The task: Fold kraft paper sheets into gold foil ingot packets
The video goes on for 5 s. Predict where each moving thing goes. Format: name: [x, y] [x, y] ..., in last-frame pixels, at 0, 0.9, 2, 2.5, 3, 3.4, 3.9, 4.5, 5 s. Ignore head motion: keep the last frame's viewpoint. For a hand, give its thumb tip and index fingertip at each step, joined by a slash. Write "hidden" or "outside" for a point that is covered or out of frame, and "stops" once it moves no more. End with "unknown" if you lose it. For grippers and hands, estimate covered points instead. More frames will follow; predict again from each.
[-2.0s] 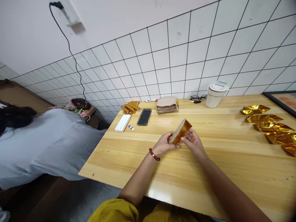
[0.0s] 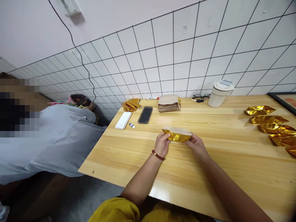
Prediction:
gold foil kraft paper sheet: [177, 134] [177, 136] [178, 137] [178, 137] [179, 136] [178, 136] [178, 155] [180, 167] [179, 168]
left hand: [171, 134]/[170, 132] [171, 134]/[170, 131] [172, 137]/[168, 128] [173, 144]/[174, 139] [175, 147]/[177, 137] [166, 144]/[175, 135] [169, 166]/[179, 161] [179, 191]/[181, 172] [167, 175]/[173, 174]
right hand: [184, 139]/[182, 133] [183, 137]/[183, 135] [184, 137]/[186, 132] [185, 138]/[187, 130] [184, 138]/[190, 127] [191, 142]/[184, 136] [194, 161]/[183, 161] [198, 182]/[192, 180] [194, 178]/[192, 166]

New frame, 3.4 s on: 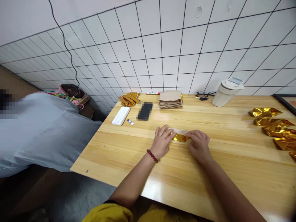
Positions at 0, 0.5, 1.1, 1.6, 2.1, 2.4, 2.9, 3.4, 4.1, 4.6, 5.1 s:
gold foil kraft paper sheet: [180, 136] [181, 157] [181, 168] [181, 170] [179, 170] [179, 168] [178, 174] [178, 174] [178, 171] [180, 171] [179, 167]
left hand: [167, 143]/[177, 134] [172, 169]/[183, 164] [180, 194]/[183, 174] [168, 177]/[175, 176] [170, 177]/[171, 163] [166, 177]/[171, 166] [163, 180]/[170, 180] [167, 194]/[170, 179] [196, 205]/[186, 162] [184, 193]/[179, 156] [180, 175]/[185, 152]
right hand: [193, 143]/[186, 135] [197, 163]/[186, 163] [201, 185]/[195, 182] [196, 180]/[195, 168] [192, 180]/[190, 168] [194, 179]/[192, 176] [194, 188]/[188, 184] [188, 193]/[185, 177] [186, 191]/[183, 173] [186, 195]/[185, 178] [178, 199]/[178, 184]

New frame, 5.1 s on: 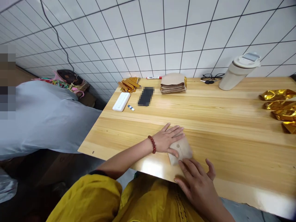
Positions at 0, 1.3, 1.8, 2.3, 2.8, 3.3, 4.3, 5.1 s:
left hand: [179, 156]/[185, 135] [184, 188]/[180, 148] [183, 164]/[184, 144] [185, 161]/[184, 141] unknown
right hand: [177, 176]/[177, 163] [179, 172]/[184, 150] [189, 167]/[189, 150] [185, 158]/[189, 139] [182, 164]/[189, 142] [188, 163]/[191, 143] [195, 164]/[191, 151] [176, 164]/[181, 143]

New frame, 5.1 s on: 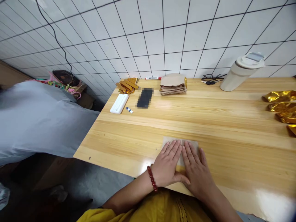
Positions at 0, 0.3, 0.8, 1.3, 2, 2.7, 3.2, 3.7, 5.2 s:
gold foil kraft paper sheet: [181, 152] [180, 152] [179, 151] [179, 151] [179, 149] [177, 151] [180, 152] [179, 151] [181, 167]
left hand: [190, 187]/[183, 146] [183, 185]/[177, 146] [183, 182]/[176, 146] [191, 176]/[184, 140] [178, 154]/[183, 142] [180, 167]/[174, 141] [179, 164]/[172, 141] [179, 163]/[172, 141] [177, 182]/[173, 156]
right hand: [177, 170]/[182, 147] [178, 169]/[184, 146] [176, 170]/[183, 145] [178, 161]/[179, 146] unknown

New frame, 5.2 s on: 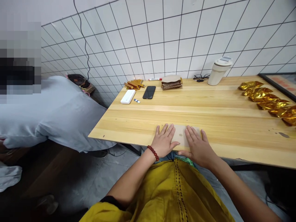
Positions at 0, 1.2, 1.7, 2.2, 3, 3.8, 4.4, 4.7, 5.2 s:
gold foil kraft paper sheet: [182, 136] [183, 170] [183, 170] [189, 173] [180, 153] [181, 156] [176, 114] [178, 104] [178, 101]
left hand: [180, 145]/[175, 129] [172, 164]/[173, 166] [170, 159]/[170, 164] [155, 152]/[183, 162] [166, 154]/[170, 150] [169, 156]/[172, 153] [170, 117]/[169, 116] [172, 107]/[171, 106] [173, 101]/[172, 99]
right hand: [179, 149]/[184, 131] [195, 172]/[188, 167] [195, 173]/[189, 168] [212, 188]/[198, 186] unknown

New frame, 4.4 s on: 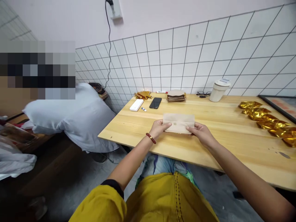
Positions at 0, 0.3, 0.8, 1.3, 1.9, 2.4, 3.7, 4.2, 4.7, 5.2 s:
gold foil kraft paper sheet: [179, 123] [181, 115] [181, 113] [182, 117] [182, 115] [182, 117] [177, 114] [180, 117] stops
left hand: [173, 126]/[172, 125] [175, 118]/[175, 116] [177, 112]/[176, 111] [177, 113]/[176, 113] [176, 113]/[175, 111] [175, 112]/[174, 110] [180, 112]/[178, 112] [185, 118]/[184, 117] [181, 114]/[180, 114] [185, 116]/[184, 117]
right hand: [185, 129]/[184, 127] [186, 119]/[185, 119] [188, 115]/[187, 113] [189, 115]/[189, 111] [190, 117]/[190, 110] [189, 118]/[188, 117] [187, 118]/[184, 116] [185, 120]/[186, 118] [188, 117]/[186, 117] [185, 119]/[187, 120]

